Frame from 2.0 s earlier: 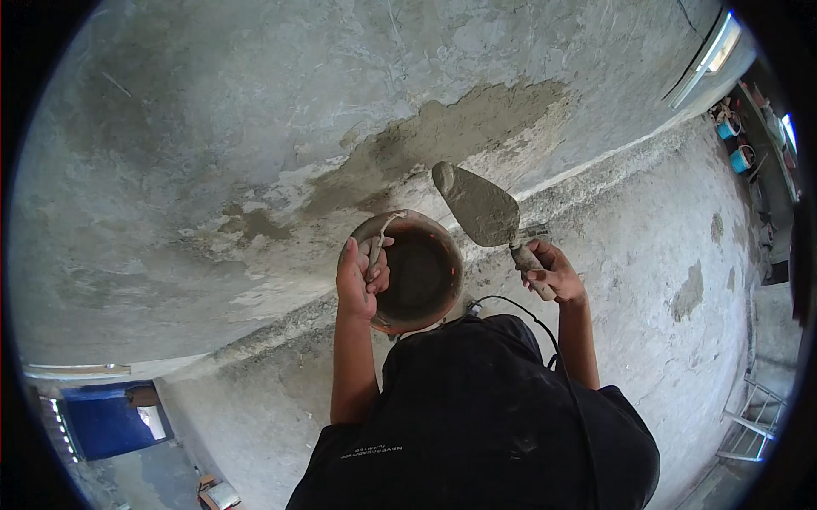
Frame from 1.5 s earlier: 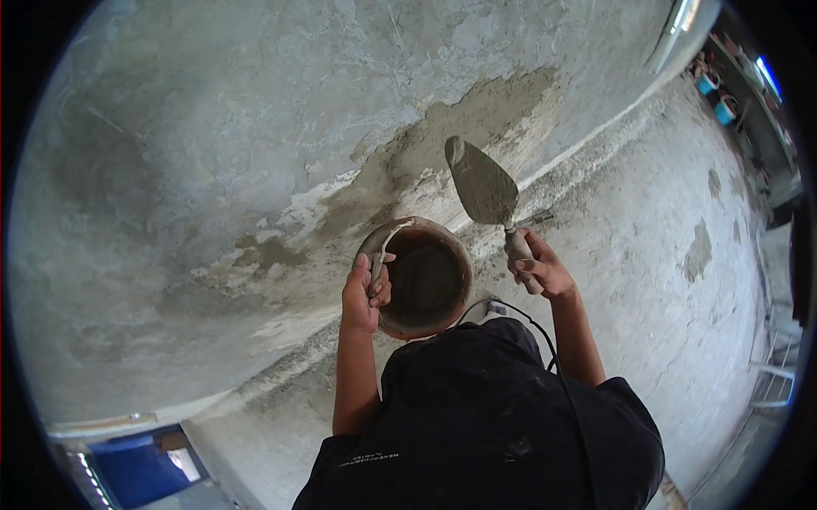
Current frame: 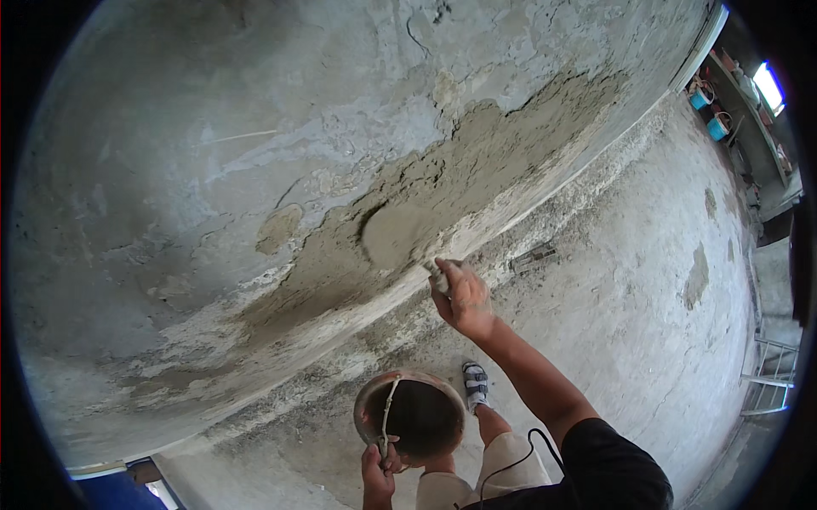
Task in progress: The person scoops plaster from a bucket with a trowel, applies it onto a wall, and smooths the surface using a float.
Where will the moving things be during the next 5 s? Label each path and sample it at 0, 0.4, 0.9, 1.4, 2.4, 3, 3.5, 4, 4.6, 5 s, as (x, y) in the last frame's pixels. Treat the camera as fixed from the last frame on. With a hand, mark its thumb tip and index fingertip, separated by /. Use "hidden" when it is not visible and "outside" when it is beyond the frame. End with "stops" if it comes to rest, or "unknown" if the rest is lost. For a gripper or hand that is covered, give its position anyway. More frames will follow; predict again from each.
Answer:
mortar-stained orange bucket: (411, 416) (415, 423) (392, 424) (402, 433) (392, 430) (406, 433) (404, 470) outside outside outside
pointed masonry trowel: (403, 240) (438, 268) (448, 246) (361, 285) (367, 292) (366, 291) (398, 355) (461, 472) (437, 462) (439, 490)
left hand: (368, 445)/(395, 440) (385, 450)/(410, 444) (365, 454)/(390, 449) (368, 458)/(393, 453) (362, 456)/(387, 451) (369, 459)/(396, 455) (350, 489)/(380, 476) outside/(361, 505) outside outside/(422, 487)
right hand: (437, 287)/(441, 259) (444, 317)/(453, 289) (460, 301)/(470, 278) (421, 320)/(419, 296) (427, 338)/(424, 313) (429, 335)/(426, 308) (462, 392)/(450, 369) (533, 458)/(517, 447) (468, 452)/(471, 446) (493, 475)/(511, 460)

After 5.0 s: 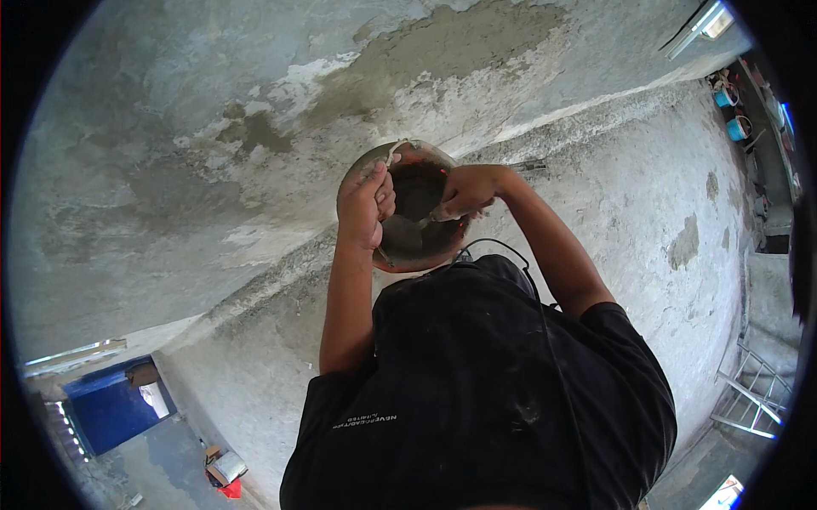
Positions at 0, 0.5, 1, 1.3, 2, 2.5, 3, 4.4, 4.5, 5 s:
mortar-stained orange bucket: (405, 207) (315, 206) (298, 228) (304, 219) (313, 204) stops
pointed masonry trowel: (411, 229) (414, 180) (436, 84) (409, 70) (409, 79) (377, 94) (385, 98) (341, 225) (342, 232) (351, 232)
left hand: (378, 161)/(399, 160) (256, 188)/(299, 184) (249, 205)/(280, 211) (245, 205)/(275, 211) (254, 187)/(285, 195) (257, 187)/(287, 197) (258, 188)/(288, 196) (290, 175)/(314, 177) (290, 170)/(322, 178) (265, 160)/(315, 175)
right hand: (451, 217)/(466, 217) (465, 218)/(449, 213) (428, 142)/(443, 134) (398, 129)/(420, 120) (386, 125)/(409, 124) (369, 148)/(391, 139) (380, 154)/(400, 141) (358, 234)/(364, 232) (357, 243)/(368, 240) (394, 249)/(394, 248)

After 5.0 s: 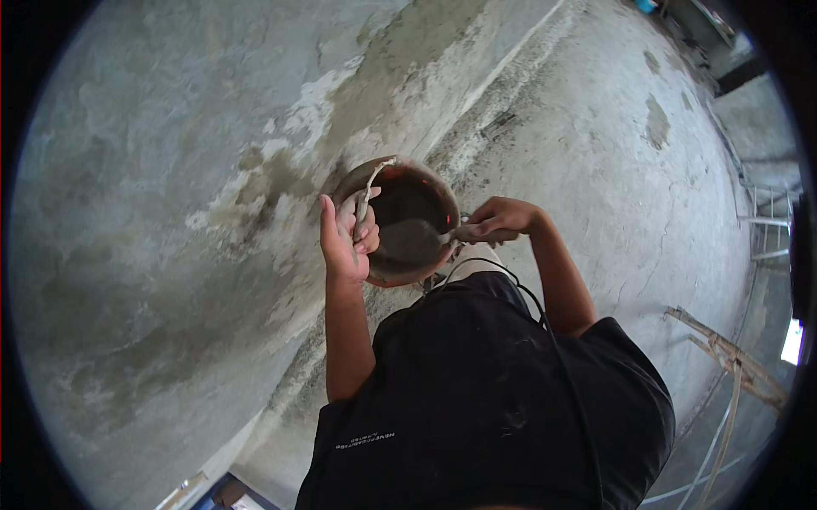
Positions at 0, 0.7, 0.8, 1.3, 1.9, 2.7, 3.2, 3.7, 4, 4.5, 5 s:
mortar-stained orange bucket: (397, 222) (366, 239) (366, 248) (381, 259) (378, 257) (383, 253) (389, 250) (391, 244) (423, 210) (496, 158) (519, 242)
pointed masonry trowel: (423, 240) (430, 144) (431, 140) (420, 111) (396, 104) (411, 112) (404, 117) (415, 204) (447, 222) (517, 148) (518, 235)
left hand: (320, 196)/(378, 193) (291, 244)/(339, 230) (291, 251)/(337, 238) (311, 269)/(346, 267) (308, 270)/(342, 271) (313, 261)/(348, 264) (323, 258)/(357, 260) (362, 234)/(379, 238) (404, 193)/(419, 197) (475, 181)/(490, 189) (538, 280)/(554, 279)
right hand: (477, 233)/(470, 235) (486, 189)/(472, 180) (482, 188)/(470, 179) (432, 160)/(440, 153) (385, 156)/(405, 149) (403, 153)/(420, 148) (401, 161)/(416, 155) (447, 238)/(450, 219) (465, 227)/(460, 218) (570, 128)/(570, 123) (569, 125)/(570, 122)

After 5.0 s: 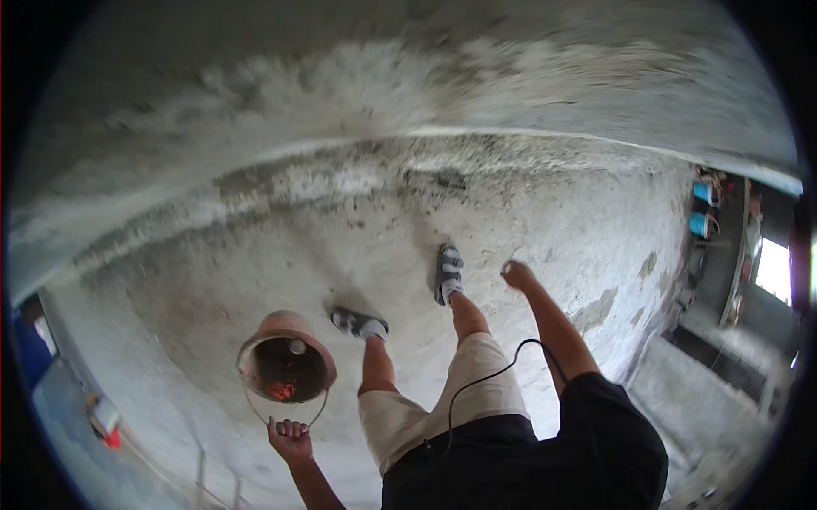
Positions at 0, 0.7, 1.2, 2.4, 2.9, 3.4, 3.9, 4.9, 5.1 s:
mortar-stained orange bucket: (287, 360) (371, 438) (335, 415) (306, 401) (293, 409) (301, 403) (307, 384) (316, 370) (321, 363)
pointed masonry trowel: (295, 351) (327, 391) (348, 414) (317, 382) (302, 390) (314, 383) (329, 364) (344, 351) (350, 343)
rectangular plastering float: (435, 181) (428, 184) (414, 242) hidden (208, 140) (320, 113) hidden (464, 123) (517, 94)
left hand: (267, 420)/(281, 436) (351, 448)/(359, 451) (303, 418)/(309, 416) (297, 425)/(309, 435) (294, 435)/(308, 447) (292, 428)/(306, 439) (300, 409)/(311, 425) (300, 403)/(311, 422) (304, 399)/(315, 417)
right hand: (499, 272)/(505, 268) (449, 206)/(451, 195) (467, 255)/(480, 227) unknown

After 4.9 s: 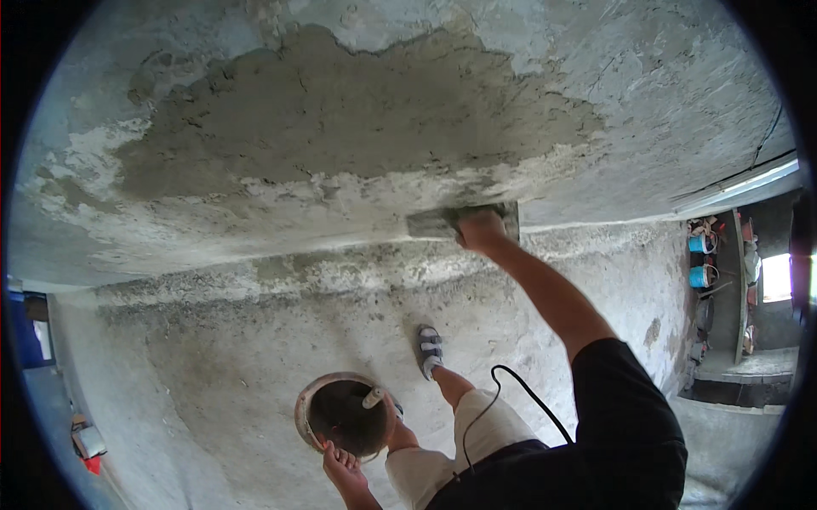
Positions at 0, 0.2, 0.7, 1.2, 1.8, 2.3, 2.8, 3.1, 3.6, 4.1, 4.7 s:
mortar-stained orange bucket: (345, 416) (350, 409) (355, 408) (333, 425) (315, 448) (315, 444) (320, 439) (320, 442) (327, 433) (340, 424) (348, 421)
pointed masonry trowel: (370, 400) (376, 394) (383, 396) (359, 412) (333, 431) (334, 427) (341, 424) (340, 424) (349, 418) (366, 410) (375, 408)
rectangular plastering float: (462, 222) (483, 200) (500, 208) (333, 66) (269, 89) (361, 227) (365, 181) (371, 197) (383, 199) (377, 48) (417, 145)
left hand: (326, 443)/(335, 461) (331, 440)/(339, 456) (341, 430)/(349, 447) (333, 446)/(341, 460) (311, 465)/(323, 478) (313, 472)/(325, 484) (314, 459)/(325, 473) (315, 467)/(325, 480) (318, 458)/(329, 472) (332, 444)/(341, 458) (339, 444)/(346, 461)
right hand: (461, 230)/(470, 228) (492, 219)/(505, 212) (505, 219)/(516, 204) (382, 122)/(415, 115) (312, 139)/(360, 124) (351, 245)/(375, 233) (373, 203)/(388, 198) (374, 222)/(399, 213) (396, 214)/(405, 214) (410, 113)/(453, 110) (431, 191)/(458, 187)

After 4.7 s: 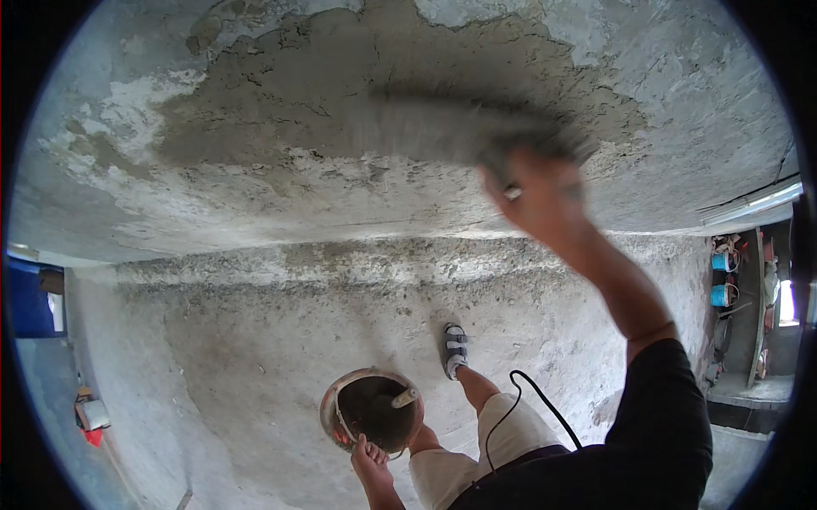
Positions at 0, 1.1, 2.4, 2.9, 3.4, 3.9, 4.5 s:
mortar-stained orange bucket: (371, 412) (407, 374) (430, 362) (393, 444) (261, 508) (195, 440) (166, 367)
pointed masonry trowel: (401, 400) (436, 370) (457, 362) (433, 440) (293, 503) (211, 416) (197, 377)
rectangular plastering float: (470, 131) (519, 177) (500, 287) (480, 316) stops
left hand: (360, 435)/(365, 453) (401, 398)/(401, 415) (416, 393)/(415, 408) (365, 468)/(375, 467) (227, 497)/(239, 496) (151, 455)/(163, 460) (135, 346)/(148, 358)
right hand: (484, 175)/(510, 174) (538, 204)/(540, 195) (499, 293)/(508, 285) (484, 365)/(486, 349) (397, 333)/(438, 271) (272, 141)/(325, 87) (232, 245)/(261, 188)

